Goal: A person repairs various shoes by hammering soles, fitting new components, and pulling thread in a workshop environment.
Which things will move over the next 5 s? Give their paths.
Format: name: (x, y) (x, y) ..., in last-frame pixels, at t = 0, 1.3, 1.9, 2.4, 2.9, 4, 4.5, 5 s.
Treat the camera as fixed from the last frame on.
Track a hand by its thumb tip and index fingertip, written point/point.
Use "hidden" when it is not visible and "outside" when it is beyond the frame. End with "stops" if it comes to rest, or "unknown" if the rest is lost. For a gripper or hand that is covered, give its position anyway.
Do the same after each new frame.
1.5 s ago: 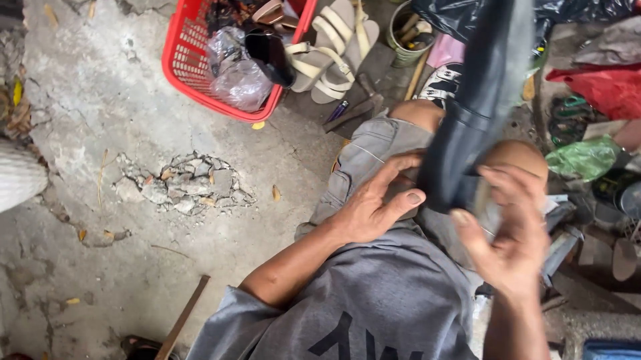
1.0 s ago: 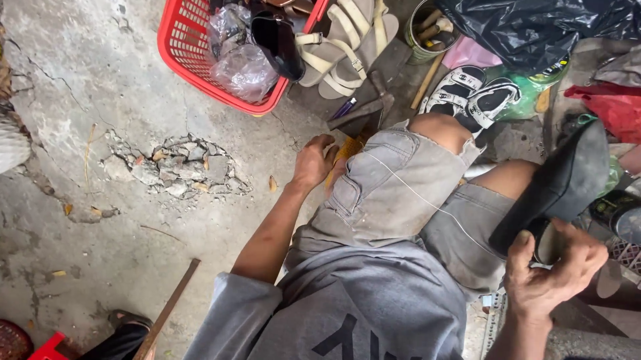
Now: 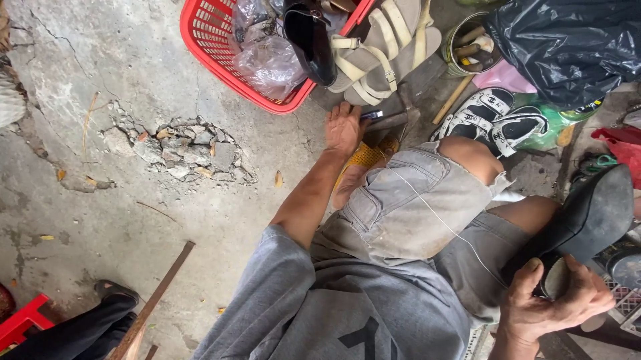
black pointed heeled shoe: (579, 228) (598, 237) (561, 225) (556, 226) (552, 224) (534, 215) (546, 222) (549, 211)
cobbler's hammer: (397, 119) (399, 121) (445, 227) (544, 290) (500, 325) (548, 303) (501, 331) (561, 327)
left hand: (367, 119)/(357, 113) (406, 134)/(400, 121) (455, 238)/(459, 228) (579, 308)/(555, 302) (524, 336)/(533, 323) (544, 316)/(551, 306) (513, 344)/(525, 329) (579, 346)/(587, 333)
right hand: (540, 260)/(571, 261) (549, 269)/(583, 271) (531, 271)/(602, 261) (512, 262)/(574, 256) (508, 264)/(576, 258) (498, 260)/(574, 260) (495, 262)/(585, 271) (501, 262)/(572, 271)

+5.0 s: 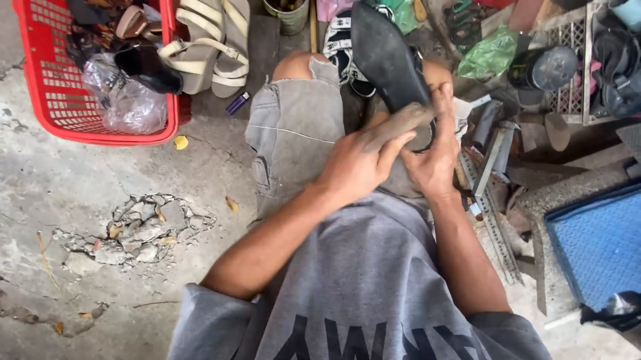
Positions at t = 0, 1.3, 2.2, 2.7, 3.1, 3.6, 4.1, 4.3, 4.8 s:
black pointed heeled shoe: (391, 68) (428, 103) (441, 147) (446, 140) (425, 106) (386, 81) (381, 78) (367, 67) (360, 81)
cobbler's hammer: (394, 127) (398, 155) (382, 114) (378, 77) (385, 78) (409, 106) (409, 102) (438, 89) (399, 120)
left hand: (414, 131)/(416, 118) (453, 148)/(455, 137) (400, 125)/(396, 123) (386, 94)/(367, 128) (397, 86)/(382, 105) (426, 111)/(413, 100) (428, 111)/(410, 109) (458, 107)/(456, 87) (419, 133)/(411, 123)
right hand: (397, 136)/(440, 100) (418, 166)/(463, 117) (445, 205)/(480, 165) (447, 195)/(481, 153) (428, 166)/(461, 116) (400, 149)/(434, 100) (395, 140)/(429, 92) (395, 139)/(430, 94) (388, 138)/(417, 89)

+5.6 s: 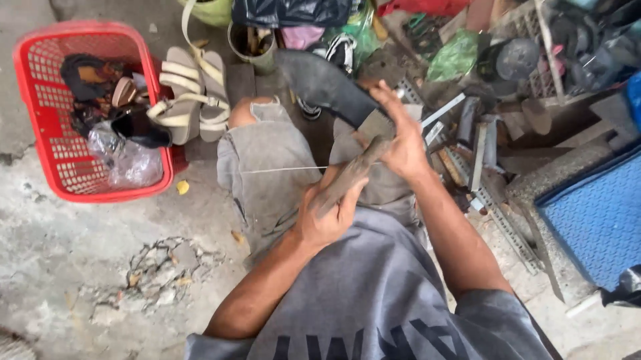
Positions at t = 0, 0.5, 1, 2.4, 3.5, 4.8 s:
black pointed heeled shoe: (330, 90) (342, 82) (336, 82) (348, 89) (338, 84) (337, 111)
cobbler's hammer: (349, 176) (336, 144) (355, 148) (232, 141) (277, 116) (369, 169)
left hand: (369, 176)/(358, 170) (356, 140)/(361, 131) (367, 151)/(371, 133) (238, 142)/(236, 137) (281, 131)/(275, 125) (370, 184)/(371, 166)
right hand: (356, 136)/(375, 90) (369, 133)/(388, 84) (365, 135)/(375, 83) (378, 146)/(400, 112) (362, 139)/(378, 109) (365, 160)/(377, 113)

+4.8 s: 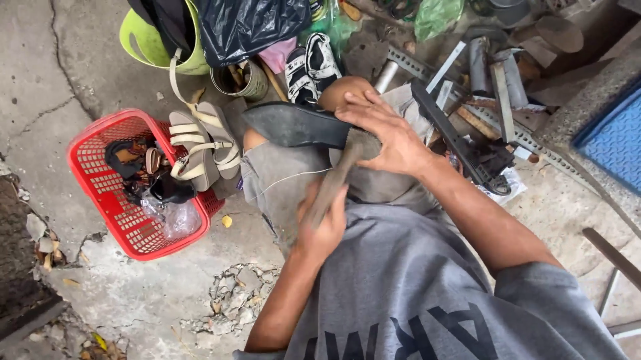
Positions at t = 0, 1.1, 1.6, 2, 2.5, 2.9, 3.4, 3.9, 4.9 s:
black pointed heeled shoe: (302, 126) (303, 121) (305, 115) (316, 116) (311, 120) outside (297, 14) stops
black pointed heeled shoe: (170, 187) (170, 187) (170, 187) (170, 187) (170, 187) (170, 187) (170, 187) (161, 183) (296, 56)
cobbler's hammer: (337, 178) (348, 197) (353, 207) (328, 184) (315, 178) (248, 188) (232, 211) (167, 198) (226, 213)
left hand: (342, 192)/(338, 174) (366, 193)/(354, 183) (362, 205)/(359, 193) (351, 184)/(343, 184) (326, 178)/(324, 172) (252, 193)/(271, 191) (244, 208)/(246, 218) (179, 187)/(179, 191) (239, 200)/(232, 190)
right hand: (347, 162)/(340, 114) (343, 160)/(334, 111) (344, 158)/(336, 110) (347, 155)/(342, 109) (339, 164)/(339, 110) outside (304, 5)/(323, 19) (210, 123)/(209, 113) (313, 140)/(315, 78)

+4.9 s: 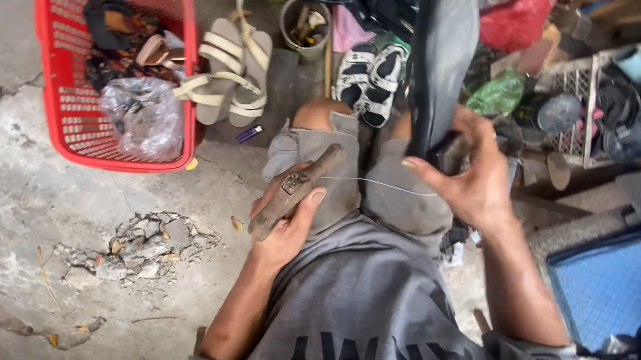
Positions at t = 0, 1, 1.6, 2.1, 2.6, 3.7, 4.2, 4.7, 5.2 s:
black pointed heeled shoe: (441, 80) (386, 130) (383, 111) (381, 115) (380, 114) (399, 99) (419, 102) (396, 105) (395, 104)
cobbler's hammer: (294, 190) (399, 189) (408, 177) (411, 179) (407, 182) (415, 228) (407, 192) (398, 183) (409, 185)
left hand: (318, 185)/(312, 170) (426, 194)/(416, 185) (433, 187)/(419, 184) (430, 189)/(424, 176) (430, 191)/(427, 180) (425, 239)/(423, 216) (426, 199)/(413, 191) (409, 195)/(420, 172) (435, 194)/(429, 184)
right hand: (406, 164)/(449, 113) (407, 179)/(430, 153) (399, 169)/(422, 130) (397, 170)/(413, 135) (396, 169)/(424, 127) (401, 159)/(447, 123) (419, 161)/(462, 123) (409, 165)/(444, 124) (407, 164)/(440, 125)

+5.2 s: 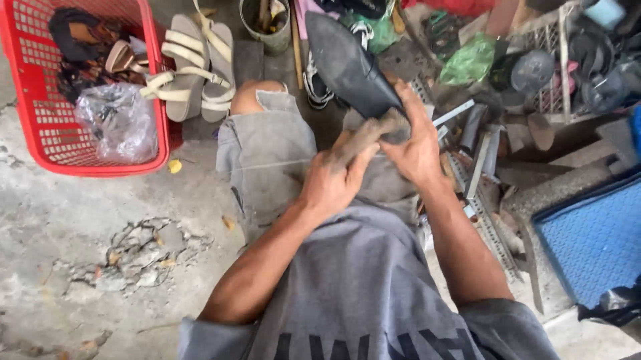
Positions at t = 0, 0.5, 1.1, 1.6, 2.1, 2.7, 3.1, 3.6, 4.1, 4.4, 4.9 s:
black pointed heeled shoe: (353, 72) (369, 72) (378, 71) (373, 56) (324, 118) (306, 97) outside (266, 15) stops
cobbler's hammer: (361, 142) (369, 145) (207, 113) (172, 80) (194, 68) stops
black and white strap sandal: (360, 35) (360, 35) (360, 35) (360, 35) (360, 35) (360, 35) (360, 35) (360, 35) (360, 13) outside (331, 35)
left hand: (382, 144)/(379, 136) (370, 162)/(367, 141) (219, 117)/(201, 99) (186, 94)/(166, 77) (265, 125)/(262, 62) (236, 136)/(246, 126) (238, 42)/(246, 50) (256, 65)/(244, 68) (220, 67)/(224, 56) (228, 46)/(230, 29) (285, 103)/(283, 72)
right hand: (373, 132)/(398, 86) (380, 132)/(405, 85) (378, 126)/(407, 85) (380, 120)/(412, 84) (387, 122)/(367, 97) (439, 67)/(388, 53) (402, 78)/(410, 56) (364, 51)/(364, 29) (353, 80)/(362, 72) (376, 33)/(396, 31) (351, 143)/(368, 147)

